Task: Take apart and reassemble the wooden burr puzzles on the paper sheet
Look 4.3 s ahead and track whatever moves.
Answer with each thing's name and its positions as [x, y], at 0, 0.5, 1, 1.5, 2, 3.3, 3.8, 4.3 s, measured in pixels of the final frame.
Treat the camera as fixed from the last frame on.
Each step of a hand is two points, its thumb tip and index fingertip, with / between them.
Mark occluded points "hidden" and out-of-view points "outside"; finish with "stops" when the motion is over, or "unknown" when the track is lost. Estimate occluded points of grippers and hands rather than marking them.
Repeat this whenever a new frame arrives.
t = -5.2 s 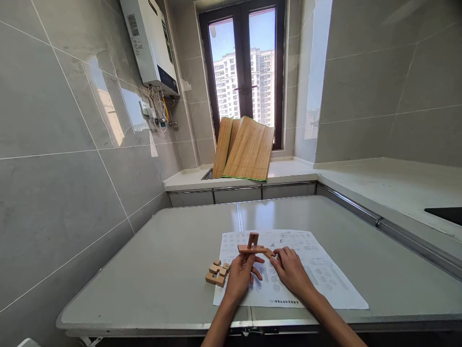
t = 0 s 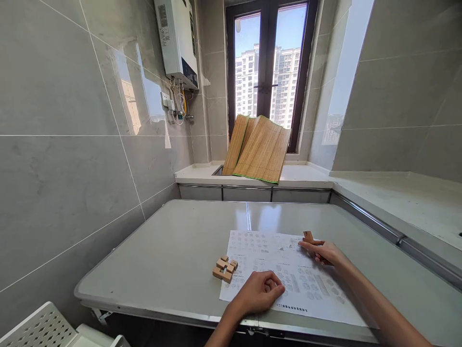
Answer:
light wooden burr puzzle: [225, 269] [225, 269] [229, 265] [235, 259] [279, 284] [273, 281] [271, 282] [272, 287]
left hand: [286, 290]/[284, 293] [285, 286]/[283, 290] [235, 266]/[226, 251] [242, 265]/[235, 247] [290, 308]/[279, 263] [274, 300]/[267, 265] [276, 304]/[271, 267] [283, 319]/[275, 277]
right hand: [300, 242]/[305, 245] [317, 264]/[324, 253] [310, 274]/[306, 271] [310, 277]/[306, 273] [311, 275]/[307, 274] [284, 284]/[279, 273] [283, 287]/[278, 278] [283, 287]/[277, 279]

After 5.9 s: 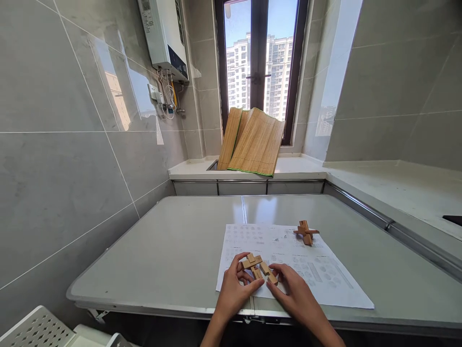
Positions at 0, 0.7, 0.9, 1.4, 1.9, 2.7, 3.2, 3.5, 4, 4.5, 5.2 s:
left hand: [263, 280]/[252, 255] [260, 274]/[248, 254] [259, 274]/[248, 254] [262, 280]/[252, 256] [262, 283]/[253, 256] [263, 282]/[252, 256] [264, 286]/[254, 258] [263, 284]/[253, 257] [266, 290]/[259, 261] [266, 290]/[258, 260] [263, 287]/[254, 260]
right hand: [271, 282]/[269, 269] [265, 271]/[262, 267] [259, 271]/[259, 268] [261, 273]/[266, 264] [262, 274]/[264, 262] [265, 269]/[267, 266] [267, 266]/[267, 268] [272, 264]/[274, 270] [264, 271]/[262, 265] [264, 269]/[263, 265] [272, 272]/[267, 267]

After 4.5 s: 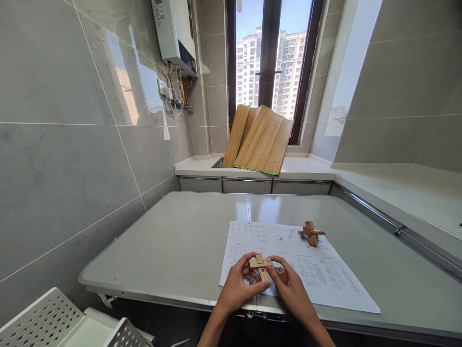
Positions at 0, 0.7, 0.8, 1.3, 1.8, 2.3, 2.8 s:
left hand: [270, 285]/[262, 256] [267, 283]/[258, 256] [267, 283]/[258, 255] [272, 294]/[263, 259] [277, 299]/[267, 262] [273, 298]/[264, 260] [271, 295]/[263, 255]
right hand: [268, 265]/[267, 262] [276, 269]/[271, 263] [275, 270]/[270, 265] [274, 278]/[266, 270] [274, 280]/[267, 271] [272, 274]/[271, 287] [279, 267]/[286, 284]

